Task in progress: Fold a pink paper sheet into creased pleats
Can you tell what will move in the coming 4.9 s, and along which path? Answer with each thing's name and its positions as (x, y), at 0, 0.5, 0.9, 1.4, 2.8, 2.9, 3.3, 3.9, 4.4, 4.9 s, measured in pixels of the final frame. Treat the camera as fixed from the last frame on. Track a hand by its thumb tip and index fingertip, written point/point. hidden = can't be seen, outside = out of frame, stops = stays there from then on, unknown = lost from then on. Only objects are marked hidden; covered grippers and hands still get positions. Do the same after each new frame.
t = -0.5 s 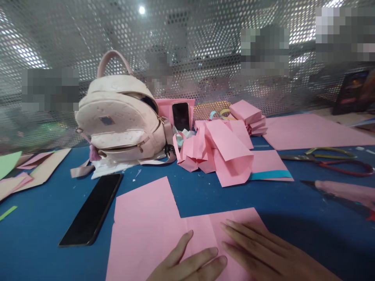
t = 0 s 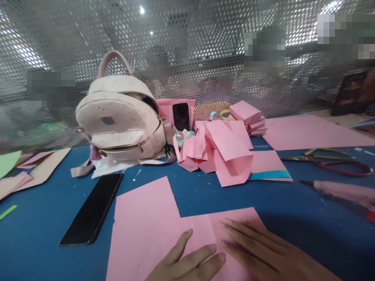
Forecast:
left hand: outside/(221, 277) outside/(225, 277) outside/(228, 280) outside/(226, 279) outside/(226, 278) outside/(224, 277) outside/(225, 278) outside outside/(220, 268) outside/(221, 275)
right hand: (252, 270)/(223, 245) (253, 268)/(223, 241) (256, 272)/(223, 244) (253, 276)/(222, 249) (250, 274)/(223, 246) (251, 275)/(224, 248) (249, 276)/(222, 248) outside/(222, 250) outside/(222, 246) outside/(226, 252)

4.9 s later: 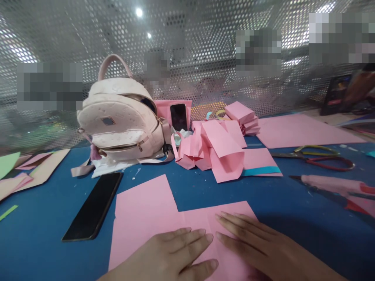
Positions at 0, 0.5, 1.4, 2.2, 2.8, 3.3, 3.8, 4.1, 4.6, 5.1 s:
creased pink paper sheet: (220, 246) (221, 251) (224, 259) (223, 267) (225, 269) (230, 273) (231, 269) (233, 267) (234, 266) (232, 263)
left hand: (201, 275)/(215, 261) outside outside outside unknown
right hand: (248, 277)/(220, 239) (251, 267)/(218, 239) (249, 265)/(217, 237) (249, 267)/(218, 240) (247, 274)/(215, 239) (247, 280)/(217, 240) (249, 280)/(218, 241) (254, 269)/(221, 242) (254, 269)/(219, 242) (249, 263)/(215, 241)

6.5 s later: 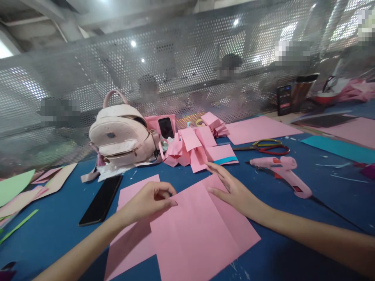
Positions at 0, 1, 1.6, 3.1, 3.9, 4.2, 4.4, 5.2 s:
creased pink paper sheet: (198, 228) (206, 223) (206, 222) (205, 220) (189, 222) (189, 222) (189, 221) (190, 201)
left hand: (180, 202)/(174, 203) (187, 216)/(181, 230) (189, 215)/(187, 230) (186, 207)/(166, 220) (176, 199)/(168, 213) (177, 199)/(171, 213) (177, 199)/(171, 212) (161, 178)/(157, 184)
right hand: (208, 187)/(205, 163) (208, 194)/(206, 187) (208, 195)/(206, 188) (208, 193)/(206, 189) (206, 190)/(205, 187) (207, 190)/(206, 186) (206, 189)/(205, 185) (210, 171)/(214, 171)

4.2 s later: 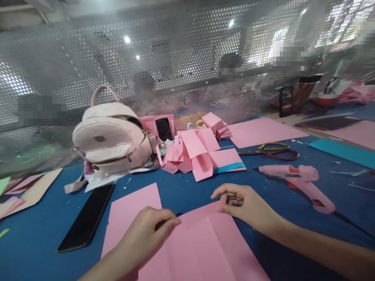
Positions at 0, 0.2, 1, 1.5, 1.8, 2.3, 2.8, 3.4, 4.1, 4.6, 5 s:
creased pink paper sheet: (196, 250) (196, 249) (196, 221) (196, 222) (196, 222) (207, 237) (208, 236) (209, 238) (208, 236) (209, 237) (206, 241)
left hand: (179, 219)/(173, 236) (179, 219)/(173, 235) (160, 192)/(155, 198) (161, 193)/(154, 200) (161, 191)/(152, 200) (163, 220)/(153, 223) (155, 223)/(167, 212) (171, 226)/(184, 222) (171, 229)/(184, 219) (177, 264)/(199, 250) outside
right hand: (215, 207)/(213, 201) (215, 206)/(213, 200) (219, 183)/(222, 181) (218, 184)/(221, 182) (217, 184)/(221, 182) (219, 190)/(217, 187) (219, 190)/(216, 190) (219, 190)/(216, 191) (217, 190)/(215, 190) stops

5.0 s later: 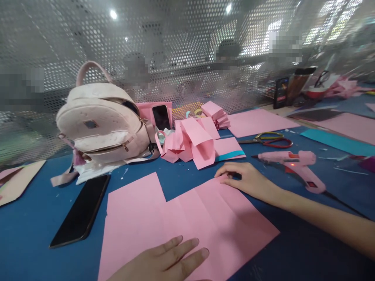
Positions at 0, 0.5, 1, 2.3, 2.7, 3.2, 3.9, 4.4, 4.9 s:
creased pink paper sheet: (213, 225) (212, 224) (214, 229) (220, 227) stops
left hand: outside/(212, 271) outside/(209, 273) (195, 238)/(208, 222) (224, 218)/(227, 196) (224, 219)/(227, 196) (223, 217)/(228, 198) (223, 218)/(227, 198) (224, 215)/(227, 198) (218, 217)/(229, 202)

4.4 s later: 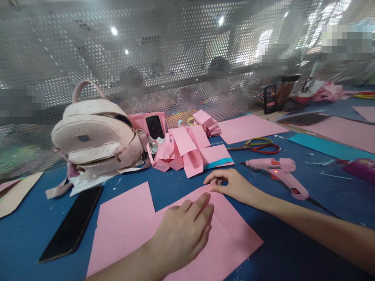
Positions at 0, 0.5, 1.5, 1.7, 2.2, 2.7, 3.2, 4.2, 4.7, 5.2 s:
creased pink paper sheet: (205, 236) (205, 236) (203, 230) (202, 228) (201, 235) (202, 232) (203, 230) (173, 235) (172, 231) (183, 221)
left hand: (207, 225)/(213, 206) (203, 226)/(214, 210) (251, 256)/(260, 239) (251, 253)/(262, 239) outside/(218, 275) unknown
right hand: (209, 188)/(205, 184) (210, 187)/(205, 185) (210, 188)/(206, 186) (210, 188)/(205, 186) (208, 189)/(205, 186) (208, 190)/(204, 186) (216, 209)/(202, 194) (217, 246)/(213, 250) (215, 241)/(212, 246) (221, 233)/(219, 235)

